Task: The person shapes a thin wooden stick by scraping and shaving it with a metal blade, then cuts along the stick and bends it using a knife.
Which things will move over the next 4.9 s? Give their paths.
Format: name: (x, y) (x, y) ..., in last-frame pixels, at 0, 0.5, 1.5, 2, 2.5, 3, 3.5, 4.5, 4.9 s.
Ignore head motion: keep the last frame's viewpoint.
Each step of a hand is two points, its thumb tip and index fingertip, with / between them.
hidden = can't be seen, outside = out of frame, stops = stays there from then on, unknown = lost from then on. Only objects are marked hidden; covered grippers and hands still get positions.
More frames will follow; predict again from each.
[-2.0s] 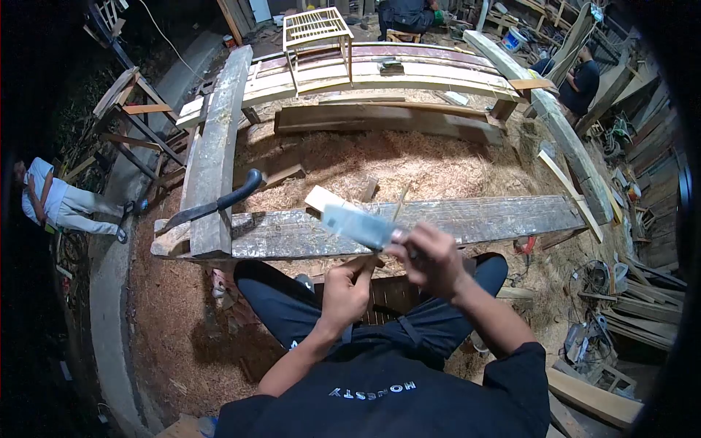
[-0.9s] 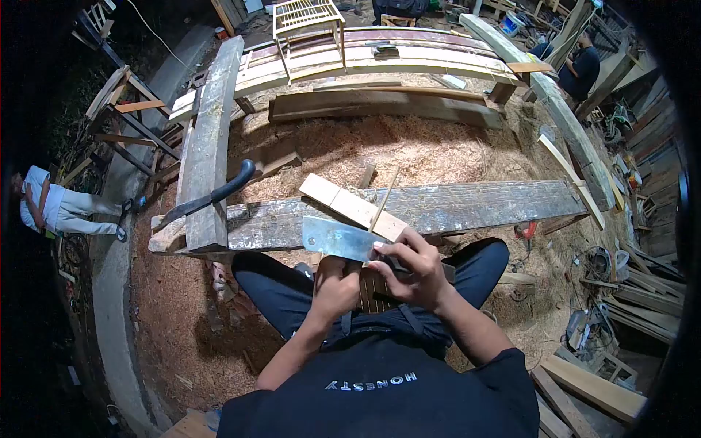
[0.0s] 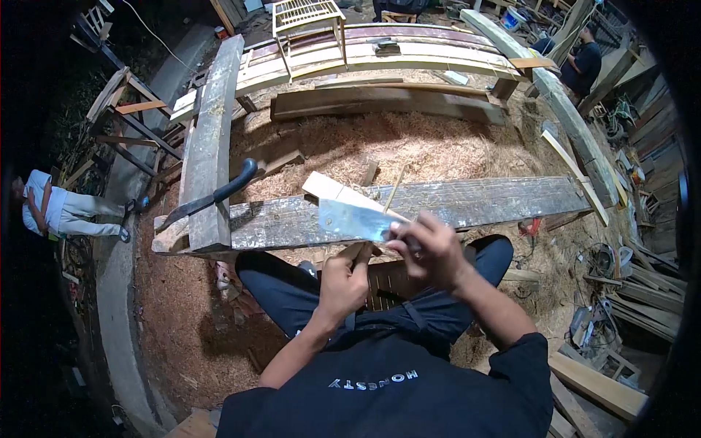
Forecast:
flat metal blade with black handle: (370, 224) (382, 198) (402, 215) (390, 232) (397, 236) (395, 238) (401, 223) (391, 233) (400, 216)
thin wooden stick: (365, 245) (366, 251) (357, 261) (376, 262) (381, 269) (386, 268) stops
left hand: (364, 251)/(370, 252) (369, 253)/(373, 259) (364, 242)/(374, 249) (386, 249)/(389, 260) (390, 252)/(396, 263) (393, 256)/(393, 270) (394, 256)/(399, 265) stops
right hand: (395, 246)/(400, 229) (399, 230)/(405, 217) (414, 233)/(402, 227) (407, 257)/(407, 238) (425, 253)/(413, 235) (420, 261)/(410, 241) (423, 248)/(415, 229) (416, 253)/(407, 233) (421, 237)/(415, 217)

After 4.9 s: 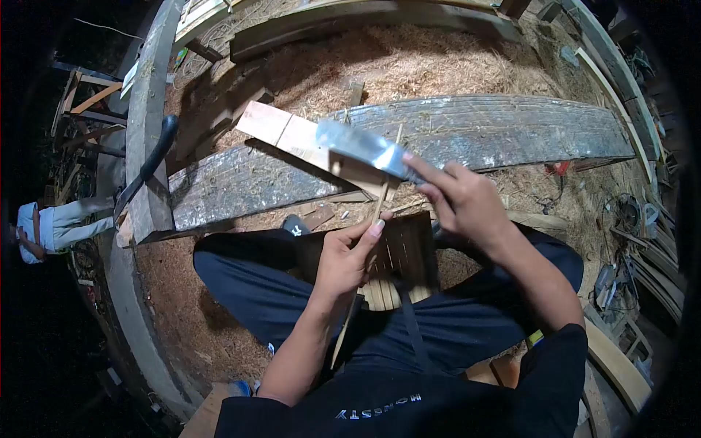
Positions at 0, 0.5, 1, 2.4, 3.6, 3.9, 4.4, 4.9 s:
flat metal blade with black handle: (381, 154) (365, 198) (363, 197) (400, 141) (386, 172) (375, 199) (378, 197) (393, 168)
left hand: (380, 224)/(391, 229) (379, 223)/(383, 242) (378, 223)/(387, 223) (379, 225)/(388, 221) (365, 222)/(385, 231) (367, 222)/(373, 247) (369, 220)/(374, 243) (371, 218)/(386, 236)
right hand: (422, 191)/(408, 156) (411, 225)/(392, 191) (406, 230)/(389, 197) (427, 187)/(416, 155) (424, 204)/(441, 200) (410, 228)/(431, 220) (410, 226)/(434, 218) (423, 202)/(446, 199)

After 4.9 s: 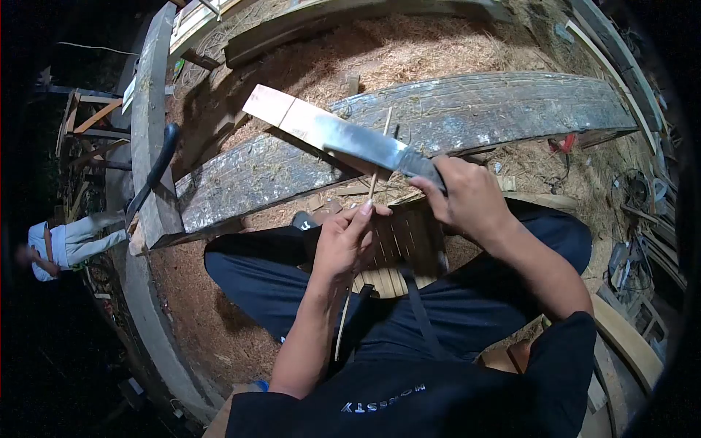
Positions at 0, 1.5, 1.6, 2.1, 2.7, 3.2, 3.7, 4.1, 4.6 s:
flat metal blade with black handle: (386, 152) (401, 125) (391, 144) (428, 69) (392, 39) (223, 73) (356, 72) (348, 87) (352, 87)
thin wooden stick: (364, 223) (364, 221) (365, 220) (331, 220) (259, 234) (166, 270) (149, 198) (154, 146) (81, 159)
left hand: (368, 203)/(385, 219) (366, 204)/(386, 214) (365, 203)/(386, 213) (338, 207)/(355, 205) (270, 231)/(281, 213) (172, 275)/(166, 244) (114, 236)/(111, 233) (72, 185)/(76, 172) (56, 165)/(64, 146)
right hand: (418, 183)/(441, 179) (422, 163)/(447, 167) (425, 164)/(451, 168) (445, 123)/(460, 136) (356, 85)/(365, 110) (211, 140)/(251, 150) (342, 100)/(345, 114) (334, 106)/(334, 122) (339, 117)/(346, 137)

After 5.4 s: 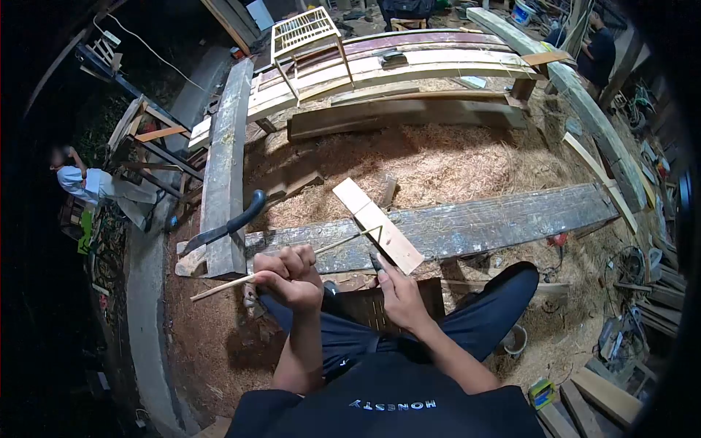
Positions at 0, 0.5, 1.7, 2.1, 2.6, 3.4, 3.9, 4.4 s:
flat metal blade with black handle: (370, 250) (376, 239) (380, 241) (380, 242) (389, 242) (374, 251) (381, 246) (388, 246)
thin wooden stick: (294, 260) (283, 250) hidden (278, 231) (280, 216) (287, 216) (292, 223) (295, 218)
left hand: (251, 278)/(282, 272) (252, 263)/(283, 257) unknown
right hand: (383, 277)/(381, 258) (386, 265)/(384, 257) (383, 259)/(383, 243) (379, 261)/(382, 244) (390, 266)/(394, 253) (379, 270)/(377, 285) (387, 273)/(383, 294) (390, 269)/(388, 291)

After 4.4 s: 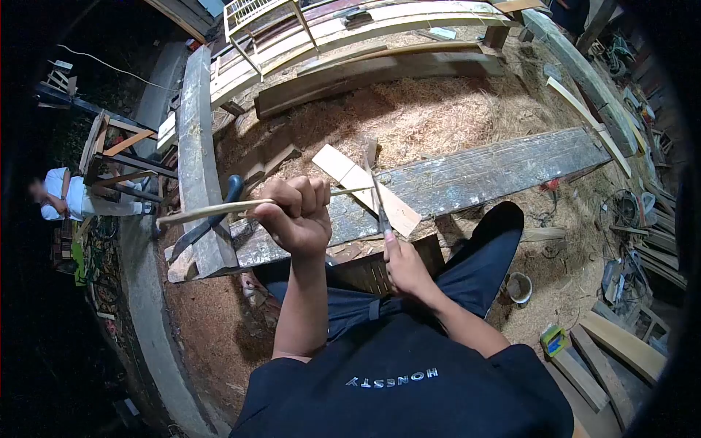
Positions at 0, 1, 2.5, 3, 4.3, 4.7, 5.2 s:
thin wooden stick: (274, 200) (278, 211) (270, 213) (273, 210) (270, 196) (272, 190) (281, 184)
left hand: (243, 212)/(291, 209) (241, 223)/(290, 227) (226, 224)/(281, 226) (237, 229)/(291, 225) (225, 206)/(278, 203) (241, 198)/(293, 194) (262, 184)/(301, 183)

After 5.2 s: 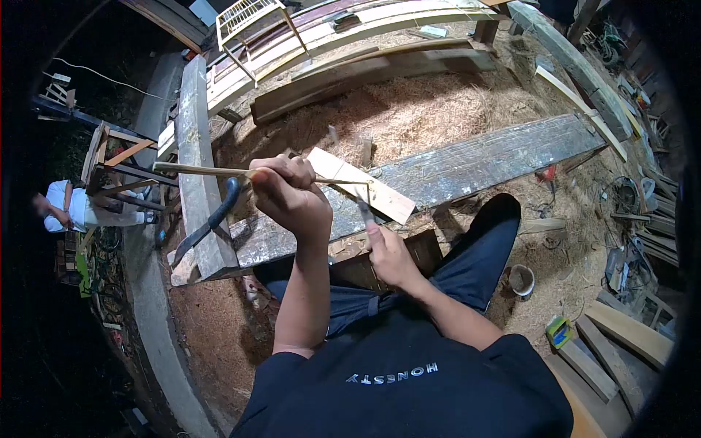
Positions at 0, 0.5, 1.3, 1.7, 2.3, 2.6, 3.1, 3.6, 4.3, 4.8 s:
flat metal blade with black handle: (363, 206) (368, 207) (364, 213) (375, 203) (376, 208) (378, 209) (375, 205) (374, 203) (372, 205) (367, 202)
thin wooden stick: (268, 175) (264, 180) (264, 186) (262, 189) (269, 183) (272, 195) (271, 195) (263, 188) (264, 193) (261, 199)
left hand: (251, 175)/(288, 175) (241, 181)/(279, 180) (234, 186)/(272, 188) (236, 189)/(273, 189) (241, 189)/(284, 194) (243, 200)/(285, 207) (234, 208)/(280, 211) (228, 199)/(269, 196) (225, 205)/(272, 201) (222, 215)/(268, 206)
right hand: (370, 224)/(371, 247) (377, 222)/(379, 248) (374, 231)/(375, 254) (382, 221)/(384, 249) (384, 225)/(386, 251) (385, 227)/(386, 253) (382, 221)/(387, 249) (377, 218)/(385, 242) stops

